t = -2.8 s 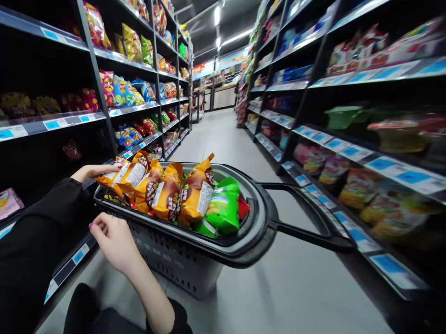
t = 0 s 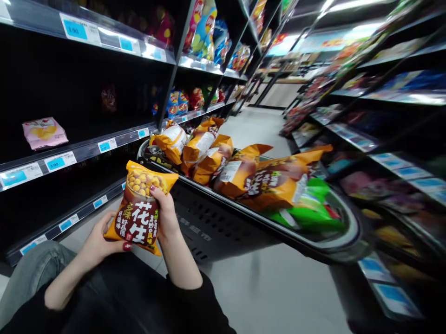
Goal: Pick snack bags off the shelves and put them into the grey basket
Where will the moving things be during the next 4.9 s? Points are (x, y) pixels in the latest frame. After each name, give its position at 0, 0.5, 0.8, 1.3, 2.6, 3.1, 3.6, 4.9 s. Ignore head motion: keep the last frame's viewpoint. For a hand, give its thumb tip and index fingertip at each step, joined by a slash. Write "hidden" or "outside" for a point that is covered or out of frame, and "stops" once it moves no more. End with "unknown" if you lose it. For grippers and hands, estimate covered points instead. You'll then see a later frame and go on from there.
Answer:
orange peanut snack bag: (141, 208) (136, 208) (139, 204) (131, 209) (134, 203) (134, 206) (134, 207) (136, 202)
left hand: (131, 241)/(125, 217) (128, 226)/(110, 209) (132, 229)/(134, 224) (134, 239)/(135, 246) (133, 238)/(130, 225) stops
right hand: (151, 185)/(148, 177) (146, 185)/(148, 180) (146, 185)/(152, 180) (142, 188)/(145, 183) (136, 194)/(139, 180) (136, 188)/(136, 183) (135, 188)/(135, 184) (139, 192)/(140, 181)

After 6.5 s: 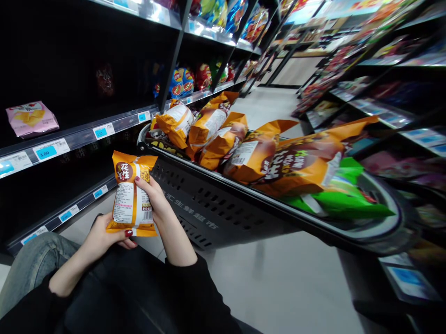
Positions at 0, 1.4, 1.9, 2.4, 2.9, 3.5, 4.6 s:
left hand: (135, 231)/(131, 221) (135, 231)/(131, 221) (135, 230)/(130, 222) (136, 230)/(130, 221) (135, 230)/(130, 221) (136, 231)/(131, 221) (130, 243)/(134, 230)

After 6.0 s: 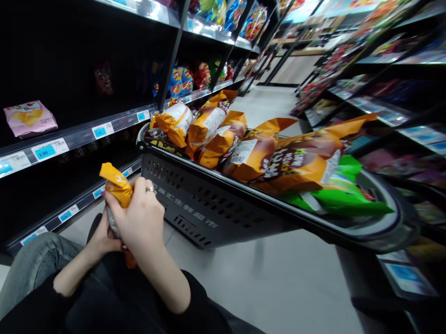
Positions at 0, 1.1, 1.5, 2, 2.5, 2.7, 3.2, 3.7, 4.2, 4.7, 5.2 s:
orange peanut snack bag: (118, 206) (130, 211) (129, 212) (130, 211) (128, 204) (129, 204) (129, 206) (130, 210) stops
left hand: (128, 240)/(123, 203) (124, 228)/(129, 216) (122, 222)/(129, 220) (124, 225)/(129, 217) (132, 237)/(129, 212) (131, 239)/(129, 214) (130, 235)/(129, 214) (129, 231)/(128, 215) (128, 232)/(130, 220) stops
right hand: (111, 189)/(127, 188) (130, 180)/(131, 177) (129, 181)/(130, 179) (130, 180)/(131, 176) (132, 188)/(131, 173) (132, 191)/(131, 173) (131, 183)/(130, 173) (131, 179)/(129, 175) stops

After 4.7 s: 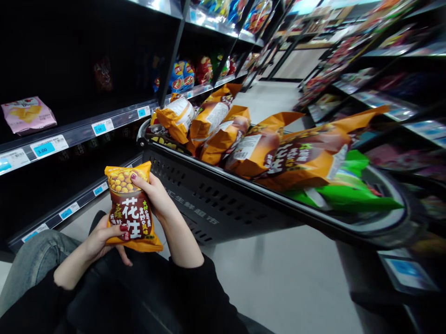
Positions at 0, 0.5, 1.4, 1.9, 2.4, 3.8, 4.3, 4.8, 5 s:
orange peanut snack bag: (131, 208) (131, 207) (131, 208) (131, 208) (131, 208) (130, 207) (131, 203) (133, 216) (135, 199)
left hand: (128, 227)/(130, 215) (129, 228)/(132, 216) (129, 228)/(131, 217) (129, 229)/(130, 218) (129, 230)/(131, 217) (132, 228)/(131, 211) (119, 221)/(137, 217) unknown
right hand: (131, 175)/(129, 172) (130, 175)/(129, 172) (130, 175)/(129, 172) (130, 175)/(128, 172) (130, 175)/(128, 171) (131, 174)/(129, 172) (138, 173)/(135, 170) (147, 175)/(127, 170) (155, 175)/(140, 162)

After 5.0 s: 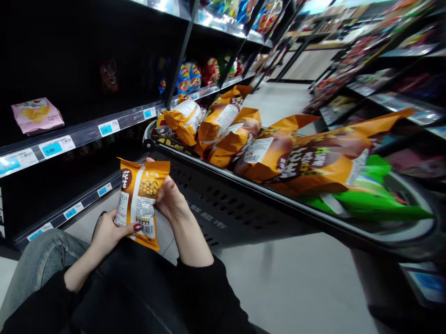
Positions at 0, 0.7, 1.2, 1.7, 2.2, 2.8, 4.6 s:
orange peanut snack bag: (141, 200) (140, 203) (139, 201) (140, 201) (140, 201) (140, 203) (101, 129)
left hand: (136, 225)/(134, 216) (146, 243)/(142, 222) (144, 240)/(137, 218) (144, 239)/(137, 215) (144, 241)/(138, 219) (147, 244)/(141, 223) (113, 119)/(113, 115)
right hand: (163, 177)/(147, 163) (142, 173)/(145, 170) (144, 176)/(145, 171) (146, 177)/(145, 174) (144, 177)/(144, 173) (141, 177)/(142, 176) (158, 166)/(151, 166)

